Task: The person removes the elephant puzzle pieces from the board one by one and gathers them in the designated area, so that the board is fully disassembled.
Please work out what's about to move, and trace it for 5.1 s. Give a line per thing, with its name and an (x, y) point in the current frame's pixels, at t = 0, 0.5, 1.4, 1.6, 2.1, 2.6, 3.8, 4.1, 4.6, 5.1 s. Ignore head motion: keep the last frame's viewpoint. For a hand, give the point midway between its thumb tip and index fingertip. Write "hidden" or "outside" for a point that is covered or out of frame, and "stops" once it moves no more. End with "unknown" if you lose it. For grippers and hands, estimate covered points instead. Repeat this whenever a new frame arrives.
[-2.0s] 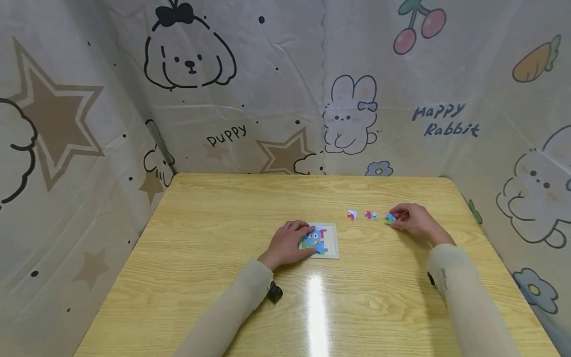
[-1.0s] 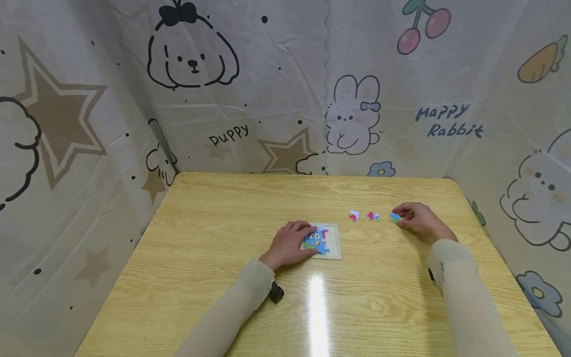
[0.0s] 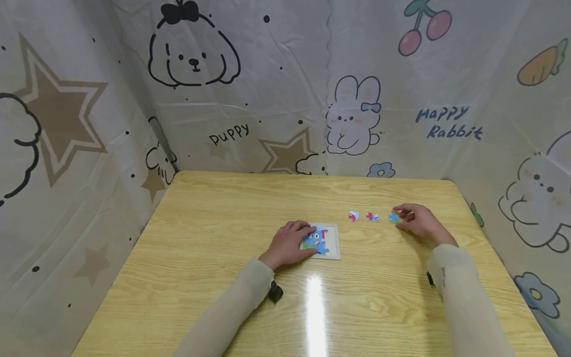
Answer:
pale blue puzzle piece with pink tabs: (321, 231) (321, 231) (320, 230) (319, 229) (319, 229) (319, 229) (322, 228) (324, 228) (330, 228) (340, 229)
right hand: (390, 216) (353, 215) (324, 228) (324, 229) (324, 229) (325, 228) (327, 227) (329, 226) (336, 227) (347, 229)

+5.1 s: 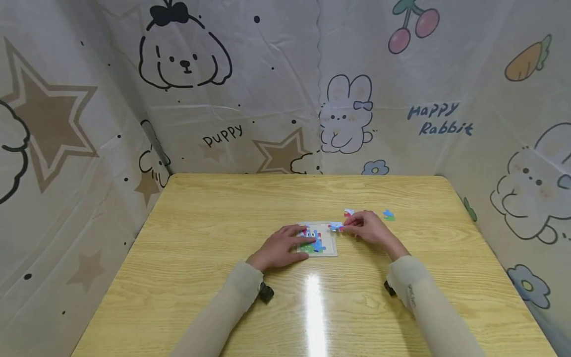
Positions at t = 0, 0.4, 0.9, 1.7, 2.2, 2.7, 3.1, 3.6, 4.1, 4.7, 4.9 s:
pale blue puzzle piece with pink tabs: (335, 227) (345, 227) (350, 229) (349, 232) hidden hidden hidden hidden hidden hidden hidden
right hand: (342, 227) (351, 227) (357, 228) (356, 231) (338, 230) (318, 235) stops

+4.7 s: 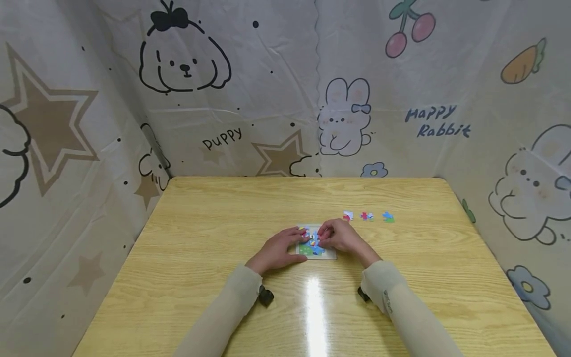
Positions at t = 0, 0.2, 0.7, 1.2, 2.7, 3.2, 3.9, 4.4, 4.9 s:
blue puzzle piece with elephant eyes: (313, 238) (312, 238) (314, 238) (316, 239) (358, 234) (369, 233) stops
right hand: (318, 239) (317, 239) (317, 239) (319, 238) (359, 232) (369, 232) stops

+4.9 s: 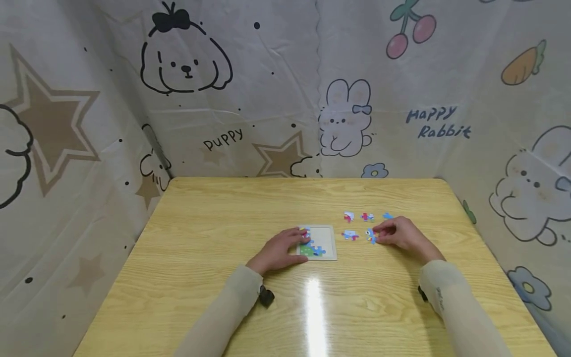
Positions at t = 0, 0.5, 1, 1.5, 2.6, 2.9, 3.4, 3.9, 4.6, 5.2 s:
blue and green edge puzzle piece: (318, 251) (318, 251) (318, 251) (318, 251) (318, 251) (318, 250) (318, 250) (318, 250) (319, 251) (332, 244)
right hand: (371, 234) (365, 228) (336, 241) (322, 248) (320, 249) (320, 250) (319, 249) (319, 250) (320, 250) (334, 243)

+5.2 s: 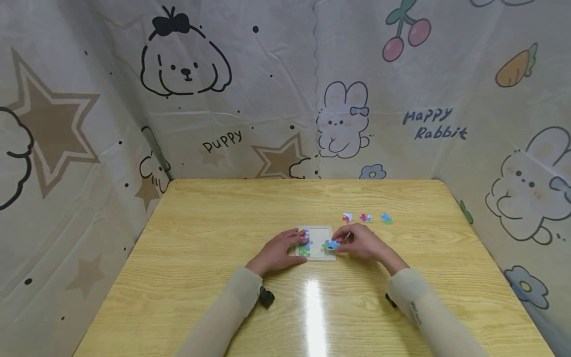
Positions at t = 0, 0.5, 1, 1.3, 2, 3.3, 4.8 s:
blue and green edge puzzle piece: (331, 245) (351, 237) (370, 234) (376, 233) (389, 235) stops
right hand: (333, 244) (352, 237) (370, 233) (376, 232) (388, 233) (391, 226) (308, 233)

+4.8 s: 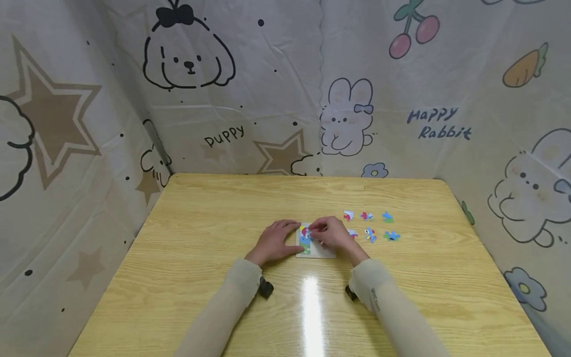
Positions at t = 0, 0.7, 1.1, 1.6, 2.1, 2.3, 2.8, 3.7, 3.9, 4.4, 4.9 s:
yellow and pink corner puzzle piece: (306, 231) (306, 231) (306, 231) (306, 230) (311, 231) (317, 233) (332, 242) (349, 250) stops
right hand: (309, 230) (308, 232) (308, 232) (309, 231) (316, 233) (320, 234) (336, 243) (352, 252) stops

